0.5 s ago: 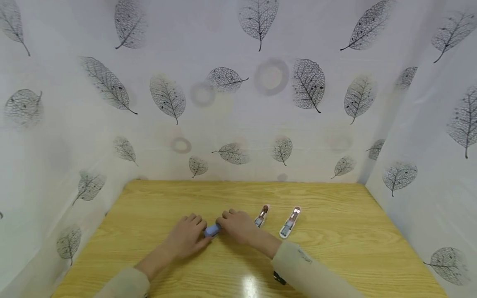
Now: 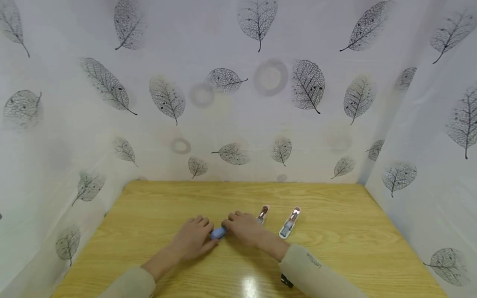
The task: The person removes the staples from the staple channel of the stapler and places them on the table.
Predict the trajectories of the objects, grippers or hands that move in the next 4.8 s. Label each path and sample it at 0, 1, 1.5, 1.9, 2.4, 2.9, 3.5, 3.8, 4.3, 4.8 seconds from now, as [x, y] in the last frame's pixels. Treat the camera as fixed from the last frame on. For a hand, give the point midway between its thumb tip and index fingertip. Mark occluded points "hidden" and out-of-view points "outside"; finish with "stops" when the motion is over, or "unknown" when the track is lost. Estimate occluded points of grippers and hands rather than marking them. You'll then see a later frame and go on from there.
right hand: [225, 229] [219, 234] [219, 233] [219, 233] [219, 232] [224, 227] [230, 223] [231, 222] stops

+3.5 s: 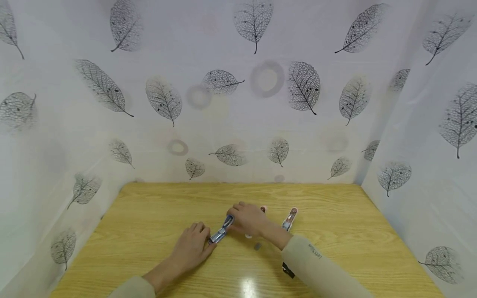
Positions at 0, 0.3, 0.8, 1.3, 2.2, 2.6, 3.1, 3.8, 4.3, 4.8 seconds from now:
strip of silver staples: [217, 237] [217, 237] [217, 237] [217, 237] [217, 237] [214, 238] [214, 238] [220, 235] [221, 254] [217, 263]
right hand: [227, 224] [228, 223] [228, 218] [228, 220] [217, 234] [216, 237] [216, 236] [222, 234] [223, 251] [218, 260]

